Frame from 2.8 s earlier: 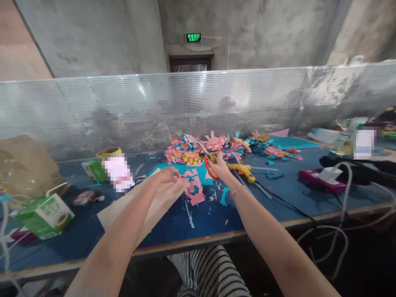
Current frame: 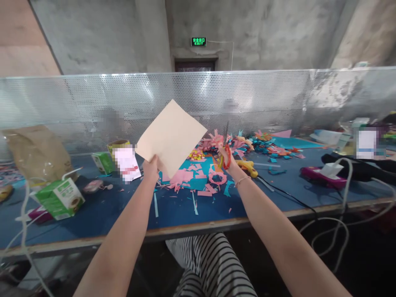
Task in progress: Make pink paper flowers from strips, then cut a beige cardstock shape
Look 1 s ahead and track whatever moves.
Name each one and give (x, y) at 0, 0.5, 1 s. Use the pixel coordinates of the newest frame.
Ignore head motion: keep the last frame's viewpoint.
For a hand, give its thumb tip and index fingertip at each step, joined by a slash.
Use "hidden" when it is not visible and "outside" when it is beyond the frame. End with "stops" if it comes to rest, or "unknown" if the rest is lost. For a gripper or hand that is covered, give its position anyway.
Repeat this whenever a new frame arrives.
scissors with red and yellow handles: (225, 151) (217, 152) (216, 151)

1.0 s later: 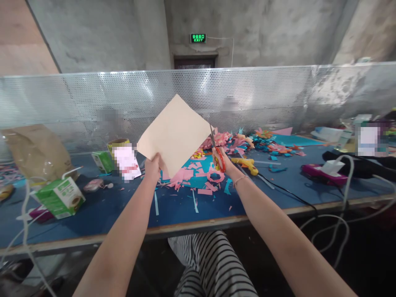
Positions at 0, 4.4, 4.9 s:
beige cardstock sheet: (175, 135) (175, 149) (174, 144)
scissors with red and yellow handles: (216, 149) (221, 158) (222, 158)
left hand: (160, 152)/(156, 149) (154, 156)/(153, 155) (145, 149)/(151, 149)
right hand: (212, 148)/(215, 152) (218, 156)/(225, 166) (220, 157)/(228, 167)

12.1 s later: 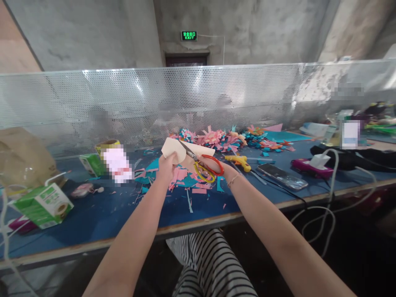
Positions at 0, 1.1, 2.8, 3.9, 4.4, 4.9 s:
beige cardstock sheet: (184, 149) (190, 149) (178, 156) (167, 165) (167, 173) (167, 173)
scissors with red and yellow handles: (200, 162) (197, 161) (199, 160) (213, 161) (228, 138) (241, 138)
left hand: (177, 151)/(174, 148) (179, 151)/(176, 147) (172, 147)/(170, 146) (162, 178)/(159, 178) (210, 178)/(205, 169) (227, 152)/(231, 151)
right hand: (196, 153)/(200, 168) (193, 153)/(200, 167) (197, 160)/(200, 163) (204, 156)/(209, 156) (222, 132)/(221, 143) (238, 131)/(227, 139)

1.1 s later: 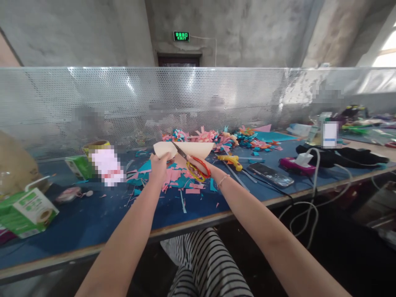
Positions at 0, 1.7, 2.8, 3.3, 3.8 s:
beige cardstock sheet: (183, 150) (171, 157) (160, 167) (159, 175) (159, 175)
scissors with red and yellow handles: (191, 162) (192, 161) (206, 161) (219, 139) (232, 139)
left hand: (172, 152)/(169, 148) (164, 148)/(163, 147) (155, 180)/(151, 180) (203, 179)/(198, 170) (220, 153)/(223, 152)
right hand: (186, 155)/(193, 167) (190, 161)/(193, 164) (197, 157)/(202, 156) (214, 133)/(214, 144) (229, 132)/(219, 140)

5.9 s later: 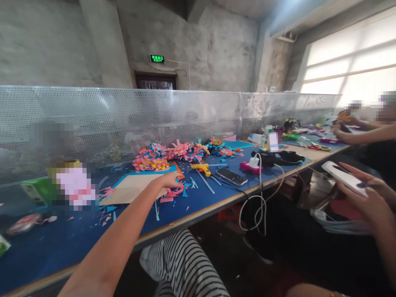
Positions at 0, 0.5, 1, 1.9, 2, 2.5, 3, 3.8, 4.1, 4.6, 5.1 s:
beige cardstock sheet: (132, 188) (132, 188) (146, 187) (141, 192) (140, 193) (138, 191) (143, 190) (136, 196) (136, 196) (136, 194) (135, 199)
scissors with red and yellow handles: hidden hidden (290, 215) (189, 197) (191, 197) (210, 199) (211, 200) (190, 216) (182, 216) (172, 210) (172, 220)
left hand: (180, 186)/(183, 180) (186, 187)/(188, 179) (141, 190)/(148, 188) unknown

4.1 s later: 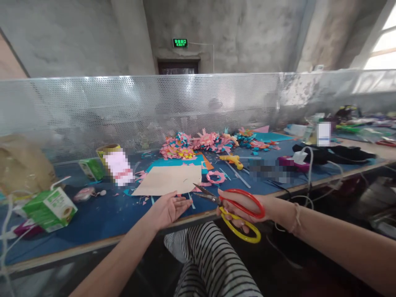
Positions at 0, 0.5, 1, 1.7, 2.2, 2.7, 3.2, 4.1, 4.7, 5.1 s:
scissors with red and yellow handles: (224, 205) (210, 197) (211, 206) (216, 202) (216, 200) (216, 201) (215, 201) (220, 198) (219, 198) (217, 195)
left hand: (180, 192)/(187, 196) (184, 188)/(186, 190) (182, 192)/(186, 196) (184, 192)/(185, 199) (184, 191)/(185, 199) (187, 193)/(188, 201) (190, 193)/(193, 200) unknown
right hand: (218, 189)/(221, 215) (206, 186)/(207, 207) (205, 198)/(207, 213) (212, 201)/(213, 211) (212, 198)/(216, 211) (213, 196)/(214, 212) (212, 194)/(212, 213) (216, 191)/(216, 208) (212, 191)/(212, 206) (213, 189)/(212, 205)

